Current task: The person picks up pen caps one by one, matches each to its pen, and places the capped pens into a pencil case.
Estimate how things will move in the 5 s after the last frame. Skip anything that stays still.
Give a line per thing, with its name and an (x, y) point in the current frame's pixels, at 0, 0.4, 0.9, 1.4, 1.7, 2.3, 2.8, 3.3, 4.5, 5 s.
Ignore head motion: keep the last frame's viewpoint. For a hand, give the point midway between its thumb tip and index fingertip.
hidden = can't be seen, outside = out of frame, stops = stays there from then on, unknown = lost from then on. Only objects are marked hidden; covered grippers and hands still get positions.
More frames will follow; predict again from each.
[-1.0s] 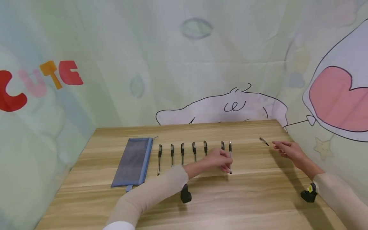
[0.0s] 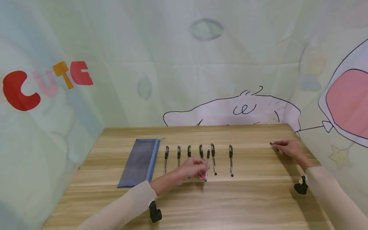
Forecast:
black gel pen: (207, 164) (206, 164) (207, 164) (208, 166) (209, 169) (212, 171) (213, 170) (214, 168) (214, 164) (215, 164)
pen cap: (273, 146) (270, 145) (259, 141) (243, 140) (230, 140) (218, 143) (216, 146) (214, 149) (215, 146) (217, 146)
left hand: (201, 168) (202, 168) (202, 167) (202, 169) (204, 171) (207, 173) (208, 172) (209, 169) (209, 165) (210, 166)
right hand: (265, 143) (262, 145) (249, 140) (232, 140) (221, 141) (209, 144) (207, 147) (206, 149) (207, 145) (208, 146)

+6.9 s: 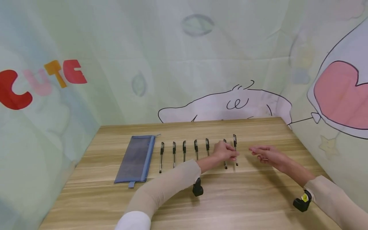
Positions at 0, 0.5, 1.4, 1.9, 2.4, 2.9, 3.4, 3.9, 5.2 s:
left hand: (230, 152) (236, 156) (234, 150) (200, 144) (163, 148) (145, 149) (139, 156) (141, 161) (132, 157)
right hand: (241, 149) (244, 151) (244, 152) (239, 153) (227, 150) (217, 149) (210, 149) (205, 150) (190, 150)

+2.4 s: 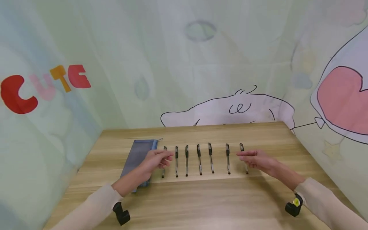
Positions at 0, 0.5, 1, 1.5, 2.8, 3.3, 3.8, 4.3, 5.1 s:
left hand: (165, 152) (148, 153) (142, 160) (144, 165) (134, 161) stops
right hand: (230, 154) (219, 153) (212, 153) (208, 154) (193, 154) (173, 153) (158, 151) (155, 153) (154, 156)

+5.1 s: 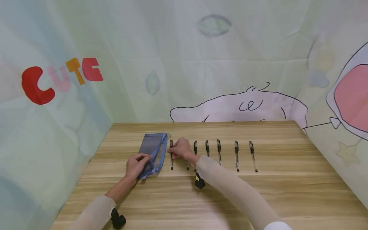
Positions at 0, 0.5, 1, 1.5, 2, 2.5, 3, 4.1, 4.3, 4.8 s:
black gel pen: (171, 155) (171, 153) (166, 148) (158, 155) (157, 156) (157, 156) (156, 155) hidden hidden hidden
right hand: (163, 151) (162, 147) (161, 143) (153, 150) (152, 149) (151, 151) (150, 154) (179, 146) (181, 147) (178, 151)

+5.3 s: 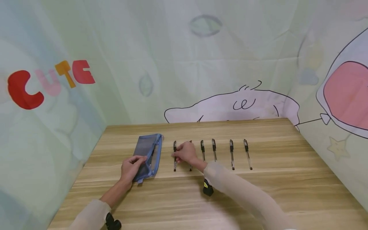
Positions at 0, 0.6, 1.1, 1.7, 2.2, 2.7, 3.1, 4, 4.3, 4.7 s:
black gel pen: (175, 156) (173, 153) (166, 153) (158, 153) (154, 156) (152, 157) (150, 156) (148, 156) hidden hidden
right hand: (168, 151) (167, 149) (160, 149) (152, 150) (149, 154) (147, 155) (145, 155) (146, 157) (144, 158) (148, 159)

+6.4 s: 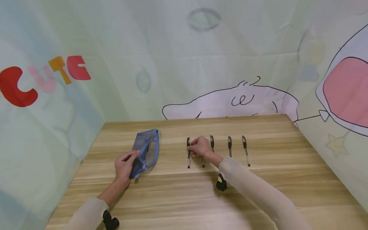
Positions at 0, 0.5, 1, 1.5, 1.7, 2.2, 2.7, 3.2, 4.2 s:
black gel pen: (189, 153) (190, 152) (190, 151) (187, 151) (187, 149) (173, 150) (164, 145) (156, 150) (148, 155)
right hand: (182, 146) (182, 148) (182, 148) (178, 145) (177, 145) (167, 145) (159, 140) (151, 145) (143, 151)

